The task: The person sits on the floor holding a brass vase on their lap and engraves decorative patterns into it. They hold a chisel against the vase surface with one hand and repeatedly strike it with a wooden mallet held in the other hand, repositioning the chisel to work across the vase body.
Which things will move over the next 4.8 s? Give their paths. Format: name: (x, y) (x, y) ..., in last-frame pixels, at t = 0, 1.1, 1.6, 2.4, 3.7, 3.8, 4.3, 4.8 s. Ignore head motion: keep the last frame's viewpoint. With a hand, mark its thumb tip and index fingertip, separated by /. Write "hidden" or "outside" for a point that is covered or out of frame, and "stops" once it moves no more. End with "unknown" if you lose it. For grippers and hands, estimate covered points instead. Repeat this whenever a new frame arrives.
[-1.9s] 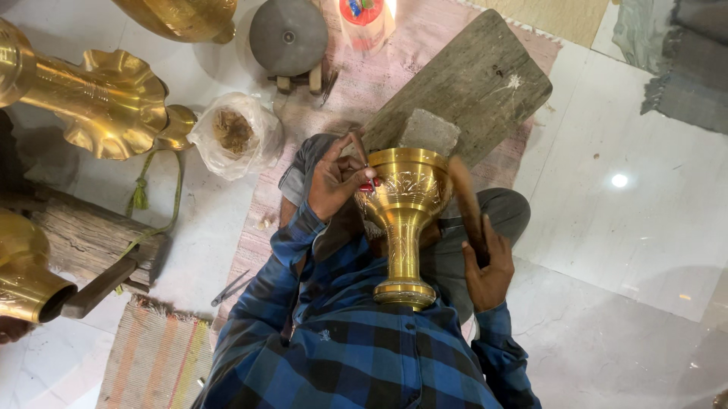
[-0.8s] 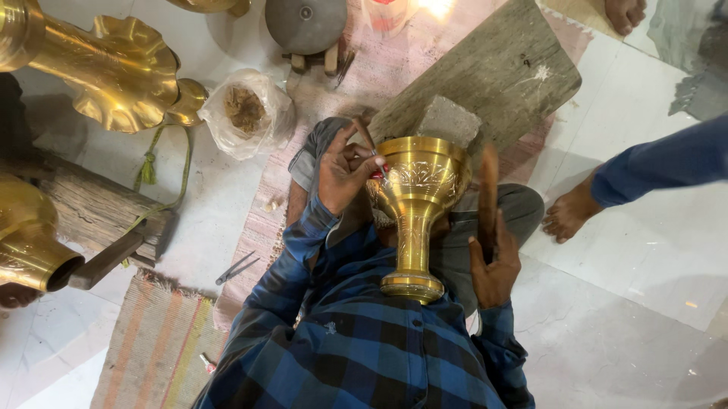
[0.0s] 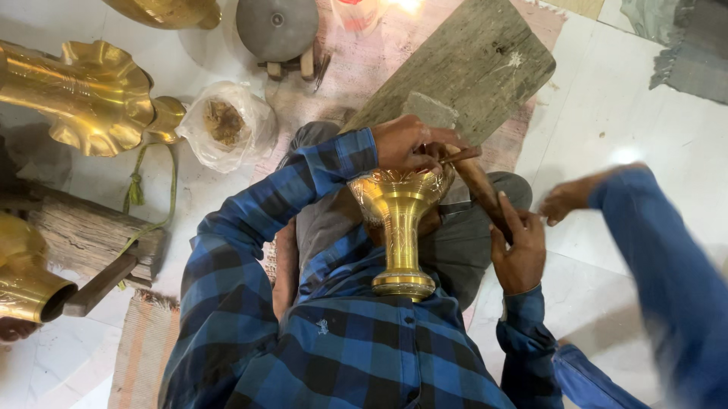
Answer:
small metal chisel: (457, 157) (440, 131) (460, 161) (463, 160) (462, 163) (464, 164) (467, 133) (462, 131)
flat wooden mallet stick: (483, 193) (466, 205) (489, 211) (563, 190) (506, 198) (550, 201) (468, 205) (473, 204)
left hand: (437, 169)/(469, 141) (428, 152)/(450, 113) (436, 175)/(470, 152) (439, 175)/(474, 150) (441, 176)/(480, 154) (441, 176)/(481, 154) (450, 155)/(484, 116) (450, 150)/(476, 112)
right hand: (490, 226)/(502, 195) (472, 245)/(492, 212) (487, 245)/(507, 217) (509, 229)/(544, 199) (502, 232)/(527, 211) (510, 233)/(548, 210) (475, 247)/(489, 212) (471, 243)/(490, 211)

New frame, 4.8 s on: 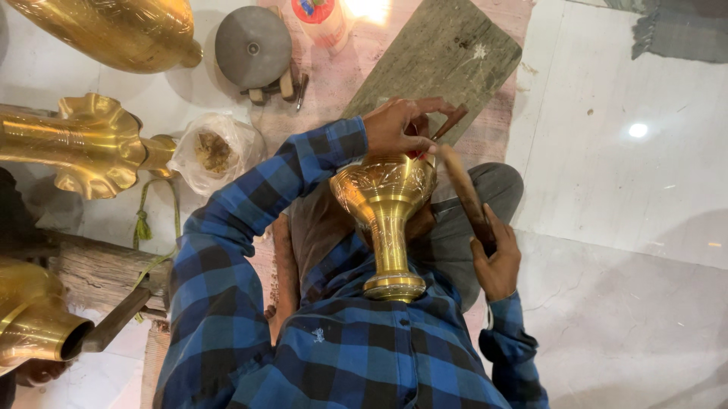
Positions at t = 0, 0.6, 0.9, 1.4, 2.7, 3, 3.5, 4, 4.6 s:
small metal chisel: (445, 128) (373, 123) (327, 151) (336, 175) (326, 181) (322, 184) (369, 225) (367, 220) (357, 230)
flat wooden mallet stick: (469, 199) (461, 206) (475, 211) (449, 201) (484, 208) (482, 214) (448, 232) (456, 224) (462, 219)
left hand: (435, 148)/(456, 107) (377, 145)/(375, 104) (337, 165)/(323, 134) (345, 185)/(331, 160) (337, 186)/(323, 167) (332, 187)/(320, 168) (382, 235)/(367, 214) (380, 228)/(369, 209) (369, 237)/(356, 217)
right hand: (473, 238)/(486, 203) (462, 246)/(477, 215) (458, 239)/(459, 226) (446, 238)/(463, 214) (459, 232)/(466, 224) (452, 242)/(459, 231) (426, 287)/(432, 252) (421, 287)/(437, 253) (418, 283)/(440, 249)

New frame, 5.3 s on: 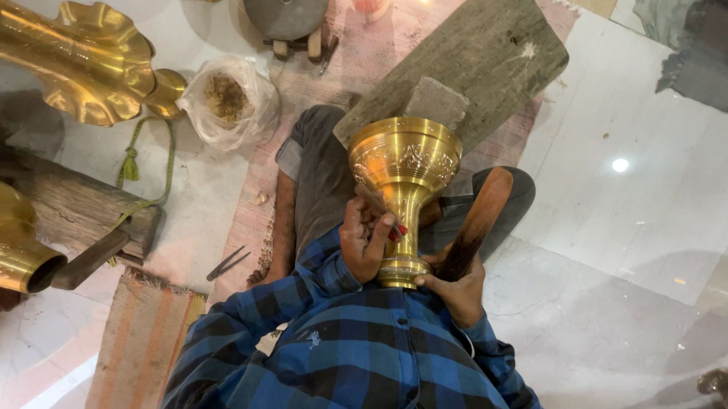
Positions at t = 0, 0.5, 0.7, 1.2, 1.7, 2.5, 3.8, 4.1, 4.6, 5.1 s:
small metal chisel: (377, 204) (385, 147) (414, 127) (445, 136) (447, 141) (448, 169) (429, 142) (410, 141) stops
flat wooden mallet stick: (475, 224) (483, 215) (500, 194) (501, 178) (576, 135) (466, 211) (507, 199) (481, 176) (500, 107) (477, 118)
left hand: (386, 217)/(379, 196) (392, 163)/(382, 137) (413, 154)/(414, 113) (430, 153)/(452, 119) (428, 156)/(458, 123) (426, 174)/(459, 160) (426, 152)/(454, 127) (411, 161)/(420, 123) (412, 156)/(417, 119) (415, 157)/(417, 120)
right hand: (418, 276)/(444, 253) (462, 239)/(467, 227) (473, 234)/(491, 219) (513, 218)/(527, 179) (528, 199)/(564, 158) (466, 243)/(487, 215) (503, 242)/(525, 203) (510, 217)/(508, 178) (528, 163)/(516, 108) (527, 152)/(503, 96)

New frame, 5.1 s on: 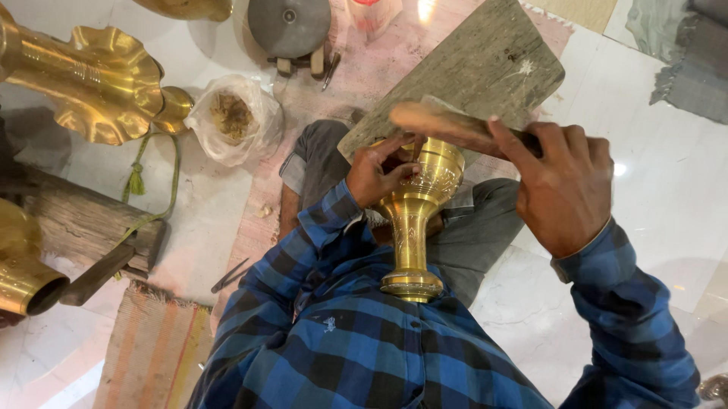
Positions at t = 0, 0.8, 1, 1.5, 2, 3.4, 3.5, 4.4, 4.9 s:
small metal chisel: (416, 151) (384, 176) (384, 175) (385, 178) (384, 180) (455, 180) stops
flat wooden mallet stick: (478, 134) (497, 150) (510, 143) (468, 152) (481, 172) (510, 220) (535, 225) (507, 222) (542, 214)
left hand: (417, 169)/(418, 133) (399, 177)/(383, 165) (397, 176)/(380, 165) (399, 178)/(387, 165) (397, 178)/(388, 167) (433, 189)/(467, 177) stops
right hand: (527, 166)/(502, 113) (520, 173)/(484, 140) (513, 157)/(482, 128) (463, 171)/(425, 142) (486, 186)/(458, 158) (506, 261)/(528, 229) (508, 261)/(546, 232) (511, 263)/(531, 232) (511, 254)/(550, 229)

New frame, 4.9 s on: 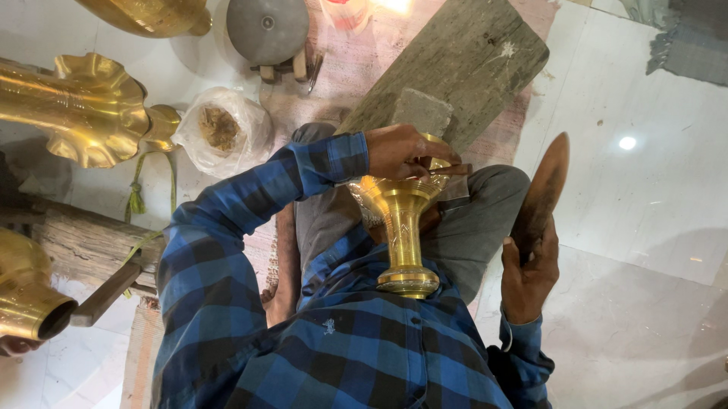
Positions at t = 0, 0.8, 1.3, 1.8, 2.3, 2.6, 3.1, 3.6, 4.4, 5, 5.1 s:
small metal chisel: (448, 170) (448, 168) (446, 163) (445, 160) (444, 160) (442, 159) (442, 158) (440, 153) (435, 153) stops
flat wooden mallet stick: (540, 198) (555, 194) (509, 188) (549, 168) (560, 165) (506, 174) (507, 173) (510, 166) (531, 156) (539, 146) (501, 160)
left hand: (426, 178)/(458, 163) (430, 176)/(461, 160) (423, 173)/(454, 148) (422, 170)/(456, 145) (422, 172)/(457, 147) (423, 169)/(455, 144) (421, 170)/(453, 142) (420, 168)/(450, 135) (418, 168)/(444, 135) stops
right hand: (512, 242)/(549, 213) (523, 235)/(552, 213) (528, 229)/(533, 194) (528, 221)/(559, 186) (531, 218)/(569, 182) (535, 217)/(535, 180) (539, 215)/(537, 178) (547, 213)/(543, 175) (537, 201)/(556, 164) (533, 199)/(541, 163) (538, 203)/(538, 166)

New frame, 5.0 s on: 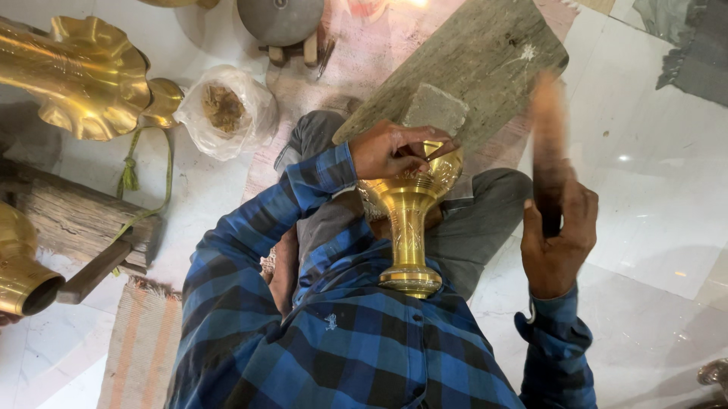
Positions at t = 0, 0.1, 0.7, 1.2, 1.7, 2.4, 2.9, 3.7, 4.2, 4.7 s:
small metal chisel: (441, 150) (440, 151) (437, 149) (436, 148) (419, 133) (428, 137) (427, 135) stops
flat wooden mallet stick: (548, 153) (508, 165) (527, 154) (546, 145) (490, 165) (501, 132) (501, 124) (506, 101) (508, 90) (499, 89)
left hand: (422, 166)/(450, 135) (424, 166)/(452, 136) (423, 165)/(447, 137) (419, 167)/(443, 129) (417, 157)/(423, 113) (425, 161)/(434, 122) (423, 161)/(432, 118) (424, 156)/(429, 115) stops
right hand: (537, 206)/(549, 171) (541, 210)/(545, 174) (529, 203)/(550, 166) (535, 201)/(566, 164) (513, 205)/(516, 168) (554, 164)/(530, 125) (561, 156)/(533, 116) (555, 148)/(549, 94) (551, 145)/(554, 89) (540, 141)/(542, 83)

